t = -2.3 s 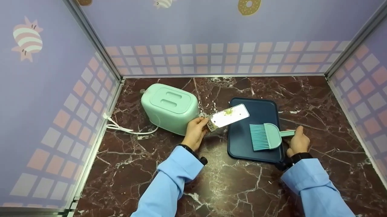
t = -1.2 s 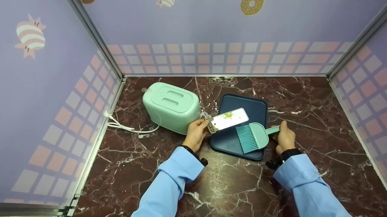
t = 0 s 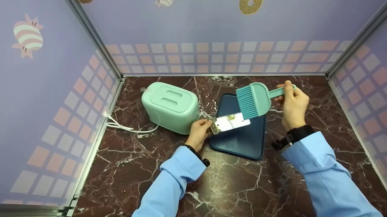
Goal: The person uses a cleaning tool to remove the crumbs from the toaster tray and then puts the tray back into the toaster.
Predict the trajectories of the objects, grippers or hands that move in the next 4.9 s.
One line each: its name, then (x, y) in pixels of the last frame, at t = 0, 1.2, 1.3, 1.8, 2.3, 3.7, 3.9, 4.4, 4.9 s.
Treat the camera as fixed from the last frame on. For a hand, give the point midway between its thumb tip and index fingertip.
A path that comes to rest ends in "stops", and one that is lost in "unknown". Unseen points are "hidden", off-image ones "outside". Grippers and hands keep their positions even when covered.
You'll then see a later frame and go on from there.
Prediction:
teal hand brush: (259, 99) (229, 108) (227, 108) (227, 108) (237, 107) (258, 106) (259, 105) (262, 102) (250, 99)
right hand: (280, 82) (238, 90) (236, 91) (235, 94) (246, 91) (267, 91) (268, 91) (271, 89) (262, 86)

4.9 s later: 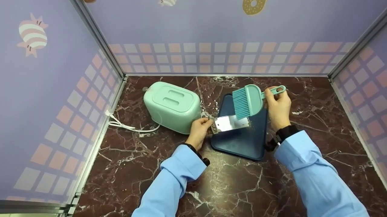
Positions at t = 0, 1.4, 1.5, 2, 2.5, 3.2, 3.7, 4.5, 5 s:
teal hand brush: (252, 100) (236, 112) (237, 112) (244, 112) (254, 112) (262, 111) (266, 110) (268, 105) (265, 103)
right hand: (265, 87) (246, 98) (247, 98) (255, 98) (265, 98) (274, 99) (278, 98) (282, 96) (277, 97)

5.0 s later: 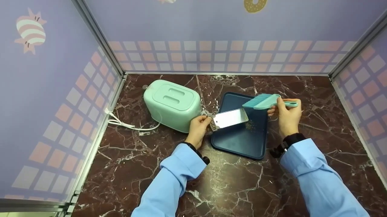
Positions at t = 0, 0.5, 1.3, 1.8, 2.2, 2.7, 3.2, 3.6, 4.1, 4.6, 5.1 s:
teal hand brush: (266, 102) (265, 104) (265, 110) (267, 111) (269, 106) (248, 103) (235, 107) (232, 108) (234, 109) (242, 108) (253, 108)
right hand: (278, 96) (274, 99) (275, 102) (279, 103) (281, 98) (261, 95) (246, 98) (242, 100) (244, 100) (252, 100) (263, 98)

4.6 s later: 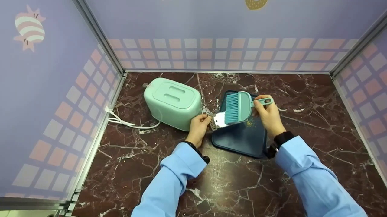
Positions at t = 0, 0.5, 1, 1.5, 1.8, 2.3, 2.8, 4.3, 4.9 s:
teal hand brush: (243, 107) (254, 106) (262, 105) (262, 100) (250, 101) (237, 107) (234, 110) (254, 111) (259, 111)
right hand: (253, 98) (264, 96) (273, 95) (272, 92) (263, 92) (250, 96) (245, 99) (264, 100) (269, 101)

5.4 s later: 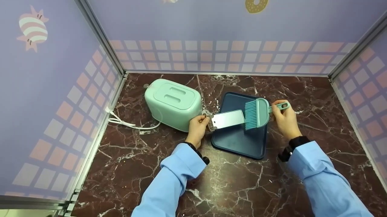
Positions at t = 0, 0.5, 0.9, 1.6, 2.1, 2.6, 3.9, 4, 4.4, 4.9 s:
teal hand brush: (261, 113) (263, 110) (263, 106) (261, 103) (261, 105) (261, 109) (264, 111) (265, 110) (261, 104) (242, 107)
right hand: (271, 102) (274, 101) (274, 98) (269, 98) (269, 99) (270, 101) (274, 101) (274, 101) (272, 98) (254, 98)

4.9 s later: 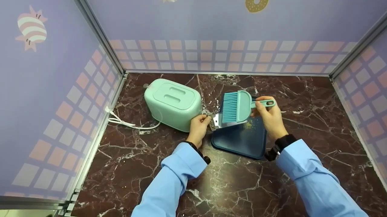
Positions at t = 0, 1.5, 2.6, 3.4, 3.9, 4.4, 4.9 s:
teal hand brush: (242, 107) (235, 109) (256, 107) (263, 106) (257, 103) (243, 107) (232, 110)
right hand: (255, 98) (244, 102) (266, 99) (273, 98) (268, 95) (255, 97) (245, 99)

